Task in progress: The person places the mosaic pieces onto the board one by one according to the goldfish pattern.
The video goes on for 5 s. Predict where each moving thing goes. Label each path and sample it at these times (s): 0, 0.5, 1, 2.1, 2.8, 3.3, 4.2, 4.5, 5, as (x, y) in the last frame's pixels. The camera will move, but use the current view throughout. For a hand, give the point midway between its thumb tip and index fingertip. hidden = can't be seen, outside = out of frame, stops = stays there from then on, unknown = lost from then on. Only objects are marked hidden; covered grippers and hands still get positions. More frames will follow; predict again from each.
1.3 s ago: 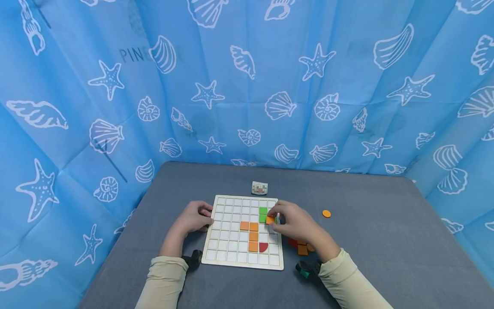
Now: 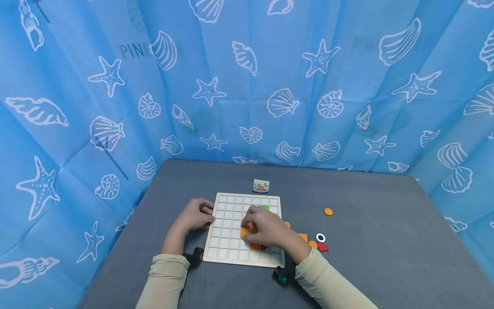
orange square tile: (303, 237) (303, 237) (303, 237) hidden (303, 237) (303, 237) (300, 231) (286, 229) (250, 239)
right hand: (247, 234) (248, 233) (249, 233) (263, 234) (307, 236) (307, 236) (304, 234) (290, 231) (254, 242)

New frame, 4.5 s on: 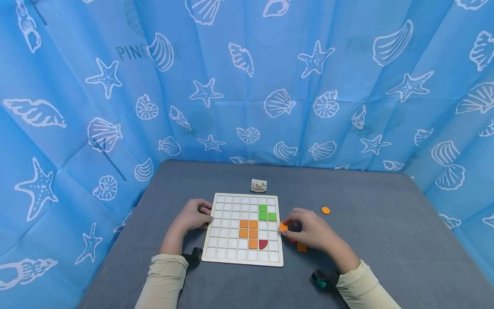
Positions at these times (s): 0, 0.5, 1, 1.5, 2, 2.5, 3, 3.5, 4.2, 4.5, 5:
orange square tile: (283, 227) (248, 238) (243, 242) stops
red quarter-circle tile: (292, 238) (292, 238) (292, 238) (292, 238) (292, 239) (292, 239) (292, 238) (265, 236) (234, 241) stops
right hand: (287, 230) (252, 241) (247, 245) (247, 247) (266, 238) (293, 242) (295, 241) (268, 239) (236, 243) stops

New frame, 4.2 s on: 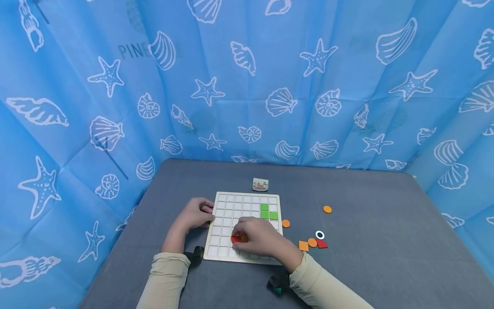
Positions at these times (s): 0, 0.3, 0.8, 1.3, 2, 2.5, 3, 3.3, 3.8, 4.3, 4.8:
black and white eye disc: (320, 234) (320, 234) (320, 234) (320, 234) (320, 234) (320, 235) (318, 234) (309, 229) (263, 224) (235, 231) (235, 231)
right hand: (237, 242) (238, 243) (237, 243) (252, 233) (315, 229) (323, 236) (320, 236) (310, 231) (265, 228) (238, 234) (237, 234)

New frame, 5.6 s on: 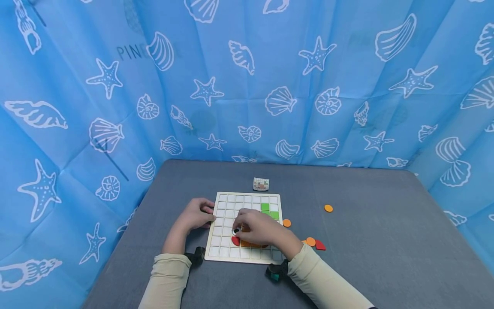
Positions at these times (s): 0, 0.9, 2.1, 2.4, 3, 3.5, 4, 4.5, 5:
orange square tile: (304, 242) (304, 242) (283, 231) (257, 223) (237, 222) stops
right hand: (239, 234) (298, 238) (287, 234) (261, 225) (240, 224) (242, 224) (245, 223) (276, 219) (311, 231)

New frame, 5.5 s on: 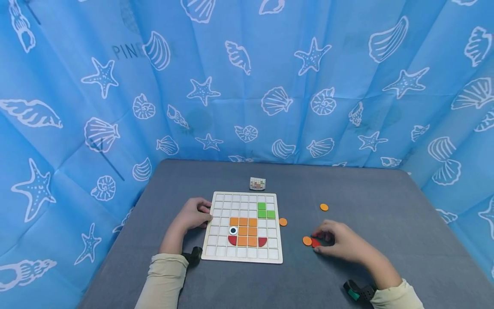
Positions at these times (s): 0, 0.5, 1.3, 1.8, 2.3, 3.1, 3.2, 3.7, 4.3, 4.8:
red quarter-circle tile: (316, 244) (316, 244) (302, 232) (284, 227) (262, 224) (253, 221) (251, 221) (237, 213) stops
right hand: (317, 244) (317, 246) (304, 235) (285, 229) (265, 228) (259, 223) (257, 221) (242, 216) stops

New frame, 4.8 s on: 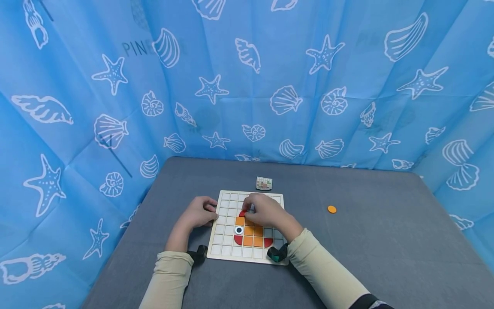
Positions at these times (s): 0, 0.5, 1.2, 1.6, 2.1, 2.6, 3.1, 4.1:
orange round tile: (332, 209) (332, 209) (332, 209) (332, 209) (332, 209) (333, 209) (333, 209) (307, 204)
right hand: (249, 215) (246, 215) (256, 212) (289, 206) (330, 208) (337, 209) (336, 210) (310, 205)

